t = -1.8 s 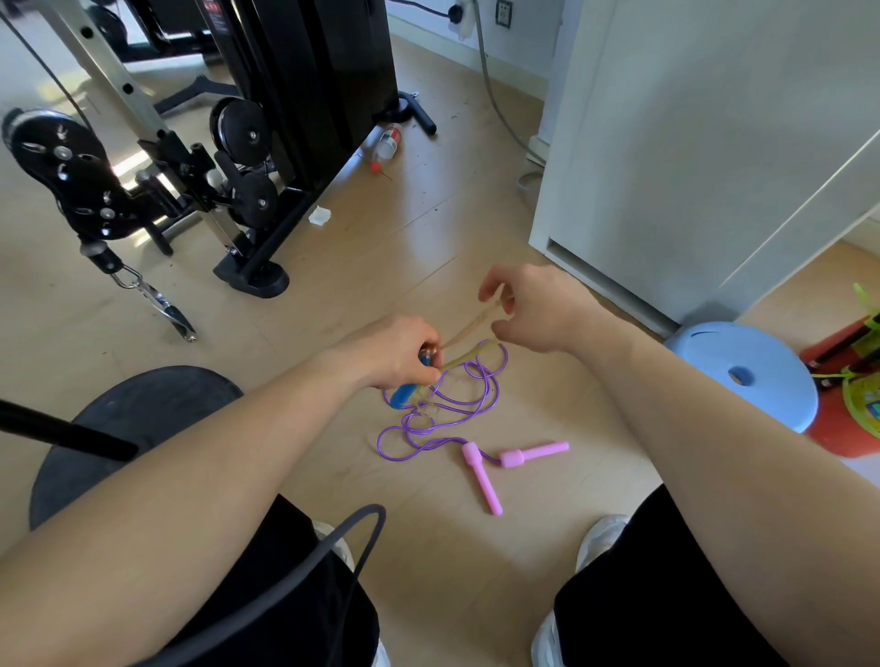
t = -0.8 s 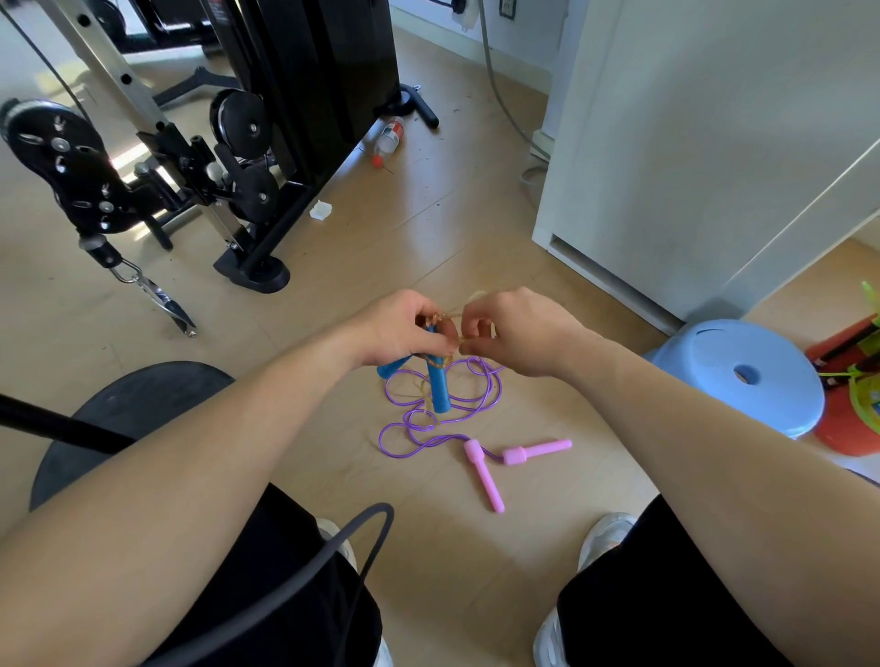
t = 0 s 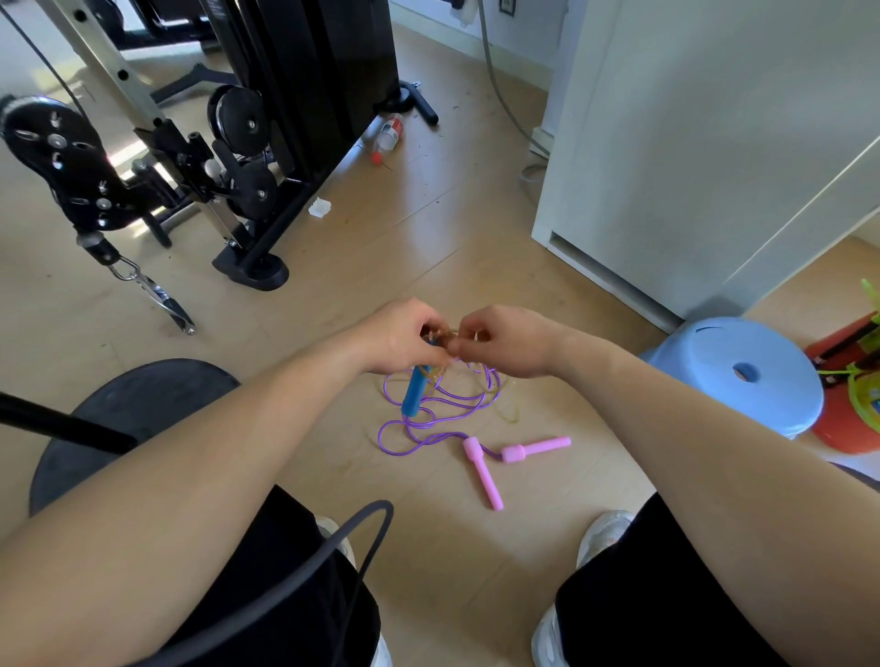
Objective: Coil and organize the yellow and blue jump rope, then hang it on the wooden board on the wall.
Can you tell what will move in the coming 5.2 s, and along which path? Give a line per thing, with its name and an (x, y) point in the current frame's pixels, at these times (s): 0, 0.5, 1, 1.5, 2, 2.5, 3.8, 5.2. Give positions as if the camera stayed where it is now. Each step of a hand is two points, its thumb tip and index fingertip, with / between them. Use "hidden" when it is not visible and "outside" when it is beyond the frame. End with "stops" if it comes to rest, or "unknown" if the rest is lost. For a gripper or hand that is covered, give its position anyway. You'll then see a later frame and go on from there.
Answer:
yellow jump rope with blue handles: (422, 370) (406, 368) (388, 366) (399, 373) (408, 369) (388, 361) (397, 350) (450, 339)
left hand: (450, 359)/(437, 358) (434, 351)/(430, 350) (414, 354)/(418, 347) (428, 354)/(433, 352) (440, 352)/(437, 350) (415, 346)/(419, 342) (429, 338)/(431, 332) (450, 282)/(462, 274)
right hand: (449, 345)/(469, 360) (475, 315)/(490, 357) (512, 304)/(527, 327) (464, 314)/(483, 337) (465, 348)/(462, 363) (504, 288)/(514, 308) (510, 333)/(511, 321) (428, 332)/(461, 343)

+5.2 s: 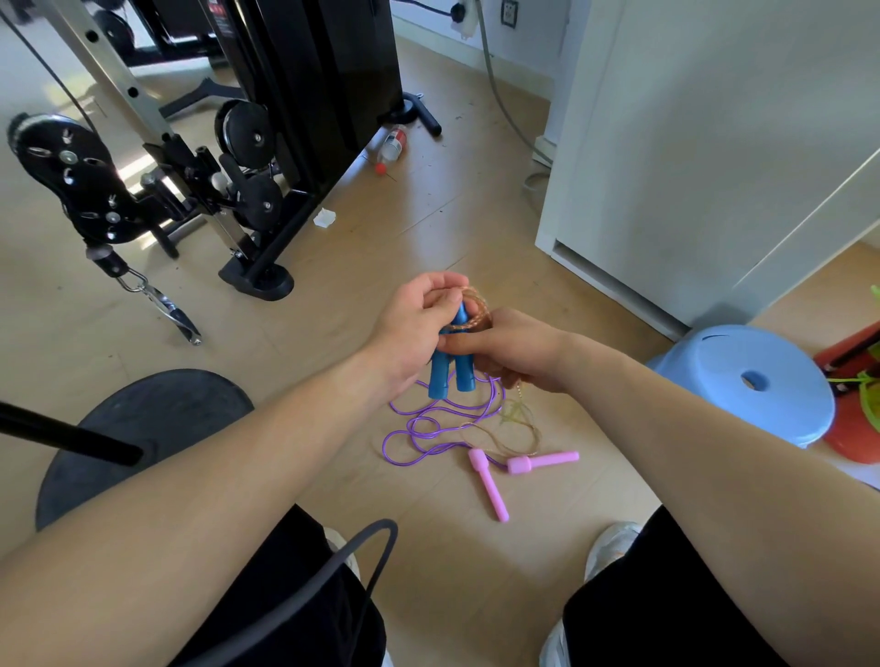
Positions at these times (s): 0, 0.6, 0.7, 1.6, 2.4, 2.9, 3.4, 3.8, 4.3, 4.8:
yellow jump rope with blue handles: (454, 351) (459, 346) (460, 347) (464, 361) (445, 365) (455, 364) (452, 370) (460, 379) (466, 378) (458, 357)
left hand: (454, 293)/(465, 286) (456, 280)/(458, 308) (471, 280)/(458, 314) (461, 329)/(455, 325) (433, 335)/(436, 336) (441, 341)/(442, 336) (431, 344)/(433, 341) (441, 355)/(444, 350) (446, 351)/(447, 344) (437, 328)/(438, 324)
right hand: (431, 344)/(465, 354) (441, 357)/(479, 363) (442, 358)/(478, 362) (444, 368)/(481, 371) (441, 334)/(463, 351) (487, 313)/(483, 323) (458, 337)/(447, 351) (475, 343)/(464, 354) (464, 335)/(471, 350) (442, 373)/(480, 358)

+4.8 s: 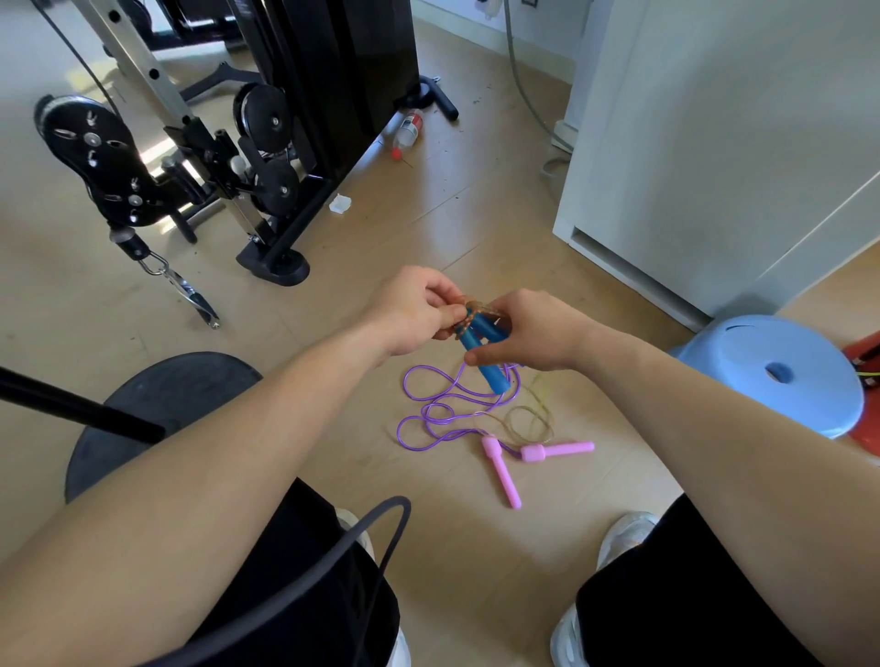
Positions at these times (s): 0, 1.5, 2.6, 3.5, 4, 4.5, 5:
yellow jump rope with blue handles: (478, 341) (483, 278) (476, 274) (499, 323) (471, 279) (496, 329) (478, 280)
left hand: (457, 312)/(459, 308) (446, 263)/(446, 263) (436, 256)/(437, 255) (469, 293)/(471, 287) (432, 258)/(430, 256) (467, 298)/(471, 291) (438, 259)/(437, 256)
right hand: (462, 356)/(501, 343) (466, 308)/(453, 335) (470, 314)/(467, 353) (495, 280)/(523, 294) (454, 327)/(474, 360) (505, 285)/(525, 303) (464, 321)/(467, 354)

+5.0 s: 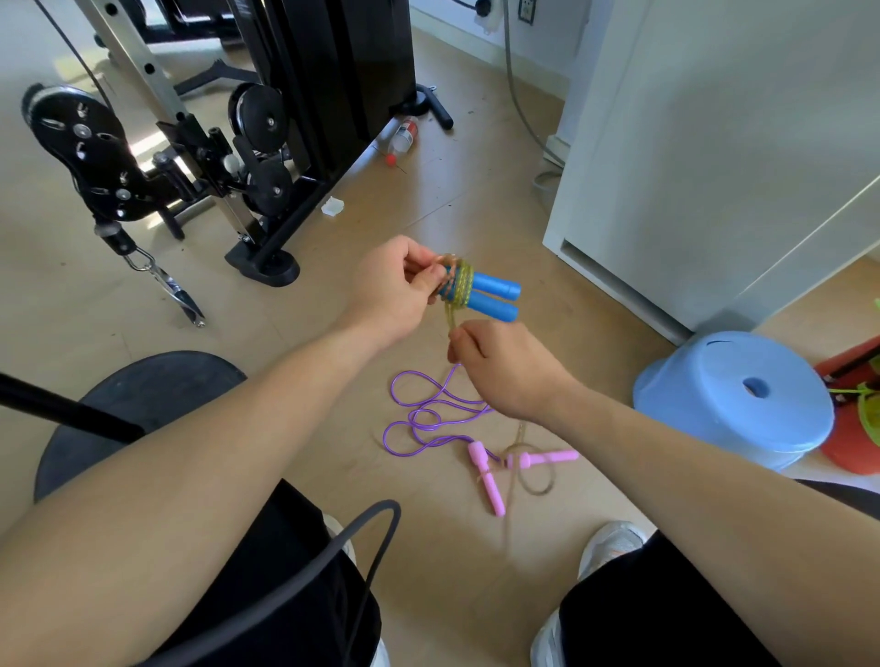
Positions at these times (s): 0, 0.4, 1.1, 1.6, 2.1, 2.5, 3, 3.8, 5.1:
yellow jump rope with blue handles: (472, 289) (475, 326) (474, 283) (473, 322) (479, 294) (457, 286) (473, 312) (466, 312) (455, 349)
left hand: (433, 266)/(432, 264) (453, 295)/(454, 291) (428, 267)/(430, 266) (446, 290)/(447, 285) (435, 276)/(438, 274) (417, 264)/(415, 265) (445, 282)/(445, 278) (466, 282)/(453, 273) (489, 346)/(484, 335)
right hand: (457, 329)/(459, 362) (479, 296)/(511, 307) (474, 316)/(457, 341) (490, 299)/(513, 312) (512, 311)/(515, 341) (477, 328)/(480, 356) (496, 304)/(500, 315) (496, 289)/(499, 316) (503, 338)/(505, 341)

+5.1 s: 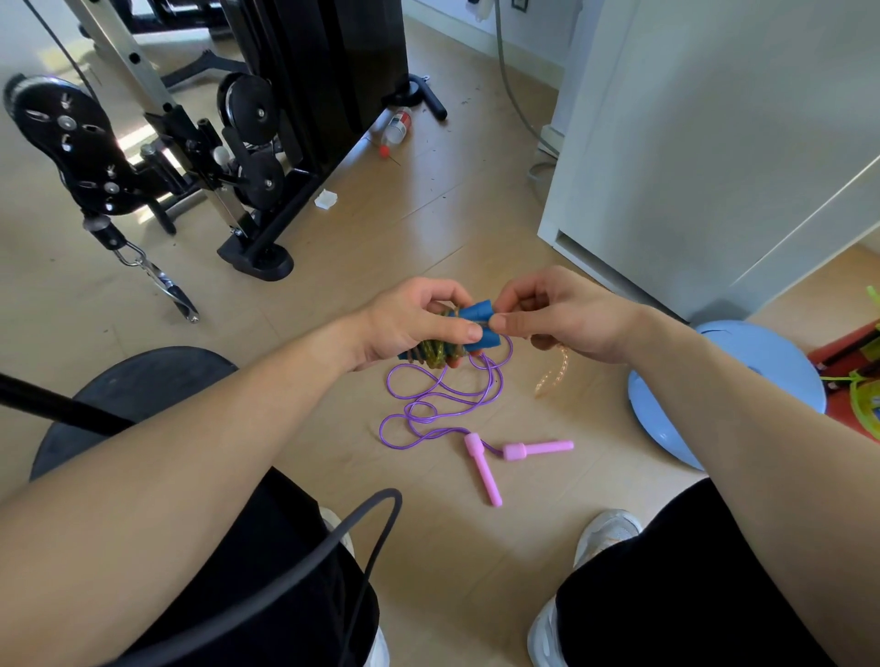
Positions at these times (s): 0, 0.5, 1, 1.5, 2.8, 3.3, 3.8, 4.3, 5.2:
yellow jump rope with blue handles: (447, 340) (457, 358) (471, 383) (467, 384) (435, 323) (441, 338) (451, 321) (475, 340) (484, 320)
left hand: (481, 335)/(476, 325) (474, 380)/(471, 354) (473, 405)/(481, 373) (456, 396)/(475, 372) (448, 318)/(459, 296) (454, 330)/(459, 308) (457, 305)/(464, 285) (476, 298)/(469, 300) (467, 276)/(460, 275)
right hand: (495, 328)/(497, 330) (495, 368)/(501, 367) (489, 373)/(493, 372) (482, 375)/(497, 372) (488, 336)/(488, 338) (522, 328)/(482, 335) (495, 270)/(485, 284) (513, 263)/(491, 260) (489, 263)/(488, 264)

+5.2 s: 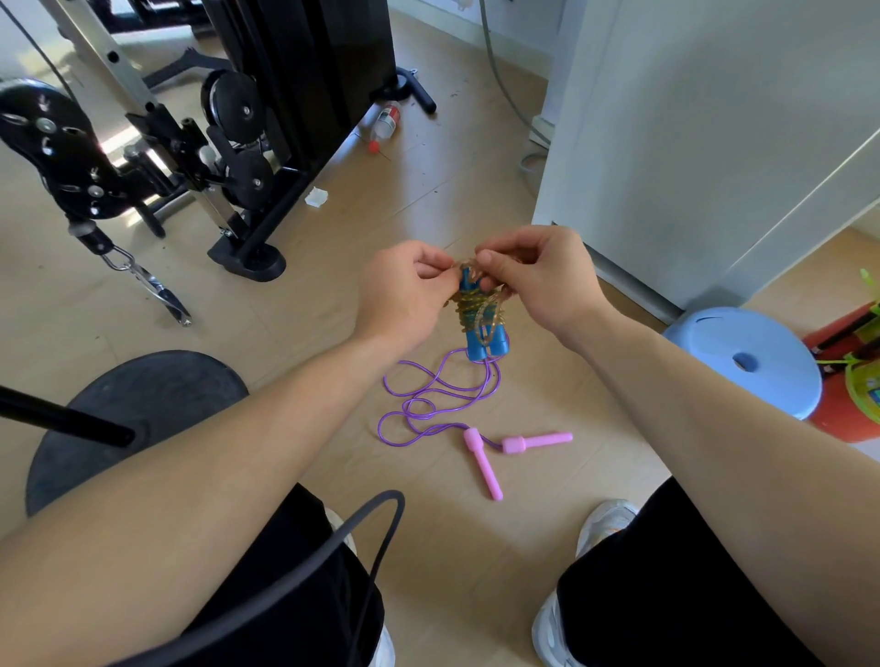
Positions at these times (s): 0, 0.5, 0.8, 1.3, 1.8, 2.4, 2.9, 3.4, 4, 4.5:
left hand: (460, 271)/(452, 269) (449, 274)/(460, 276) (453, 280)/(461, 285) (460, 275)/(464, 277) (457, 272)/(459, 271) (457, 267)/(462, 268) (454, 279)/(466, 275) (462, 292)/(468, 287) (451, 284)/(465, 283) (450, 288)/(459, 283)
right hand: (482, 256)/(480, 257) (484, 277)/(483, 263) (481, 286)/(480, 277) (479, 263)/(477, 262) (479, 266)/(475, 261) (480, 258)/(470, 253) (486, 260)/(477, 267) (485, 270)/(478, 277) (483, 287)/(476, 284) (481, 289)/(479, 293)

